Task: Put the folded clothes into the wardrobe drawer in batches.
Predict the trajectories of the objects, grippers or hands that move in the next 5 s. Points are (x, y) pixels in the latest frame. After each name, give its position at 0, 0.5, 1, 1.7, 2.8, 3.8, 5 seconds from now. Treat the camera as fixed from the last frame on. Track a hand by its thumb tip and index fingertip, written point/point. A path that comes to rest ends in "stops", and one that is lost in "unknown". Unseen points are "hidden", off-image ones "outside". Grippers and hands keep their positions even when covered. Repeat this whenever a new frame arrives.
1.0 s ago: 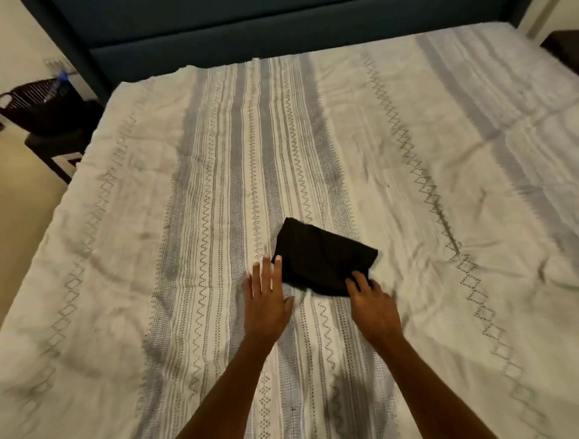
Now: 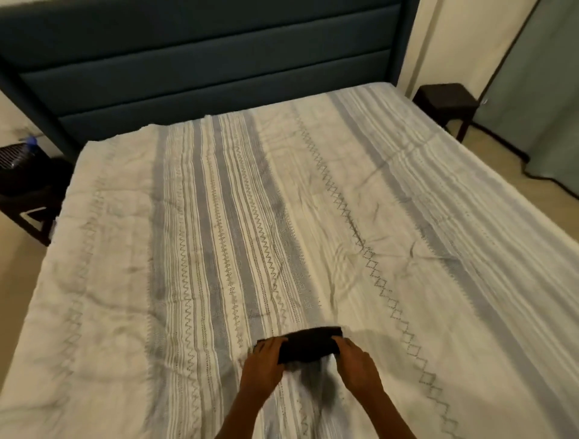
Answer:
folded black garment: (306, 345) outside hidden hidden hidden hidden hidden
left hand: (279, 359)/(285, 337) outside outside unknown
right hand: (338, 352)/(334, 333) outside unknown

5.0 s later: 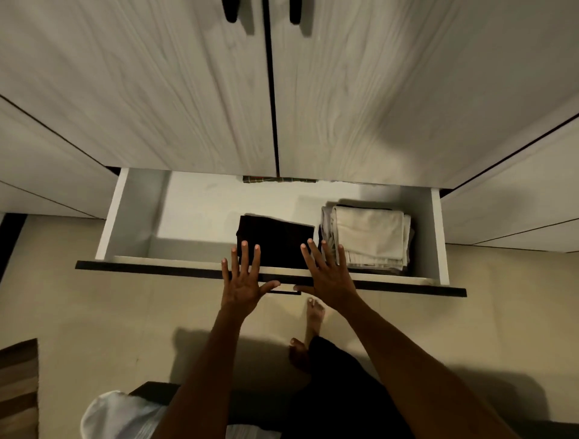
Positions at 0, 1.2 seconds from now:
white wardrobe drawer: (271, 258) (286, 197)
left hand: (277, 281)/(257, 252) (264, 221)/(259, 187)
right hand: (295, 287)/(309, 251) (295, 210)/(312, 190)

